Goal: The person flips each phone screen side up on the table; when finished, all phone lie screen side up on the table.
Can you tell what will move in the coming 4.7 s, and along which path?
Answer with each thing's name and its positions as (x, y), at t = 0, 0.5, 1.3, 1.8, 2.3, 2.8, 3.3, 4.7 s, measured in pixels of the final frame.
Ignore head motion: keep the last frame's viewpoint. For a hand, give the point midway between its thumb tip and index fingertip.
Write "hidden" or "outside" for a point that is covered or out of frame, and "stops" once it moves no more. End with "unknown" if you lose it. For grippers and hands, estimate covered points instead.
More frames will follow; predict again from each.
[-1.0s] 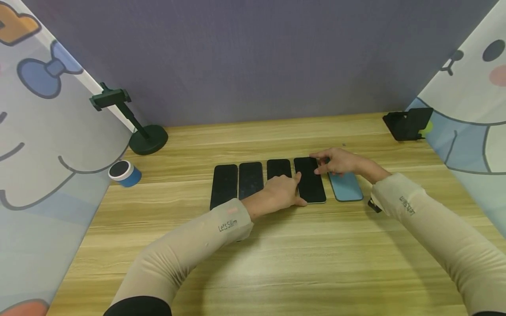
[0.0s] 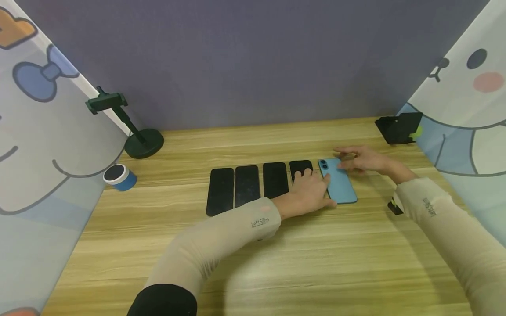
left hand: (338, 190) (341, 190) (337, 192) (337, 192) (338, 192) (337, 192) (352, 191) (354, 188)

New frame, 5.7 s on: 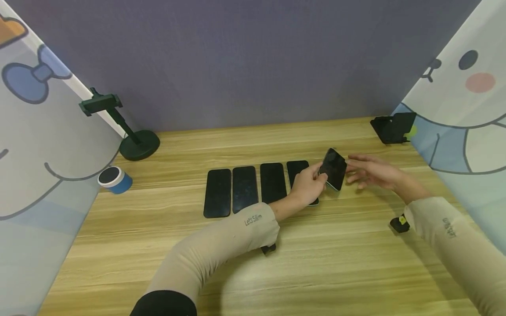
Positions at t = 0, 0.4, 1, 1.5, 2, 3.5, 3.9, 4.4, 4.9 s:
light blue smartphone: (333, 169) (336, 171) (340, 173) (338, 177) (335, 179) stops
left hand: (328, 168) (333, 173) (337, 180) (335, 185) (331, 188) stops
right hand: (354, 157) (352, 158) (351, 158) (348, 162) (343, 164) (339, 167) (338, 167) stops

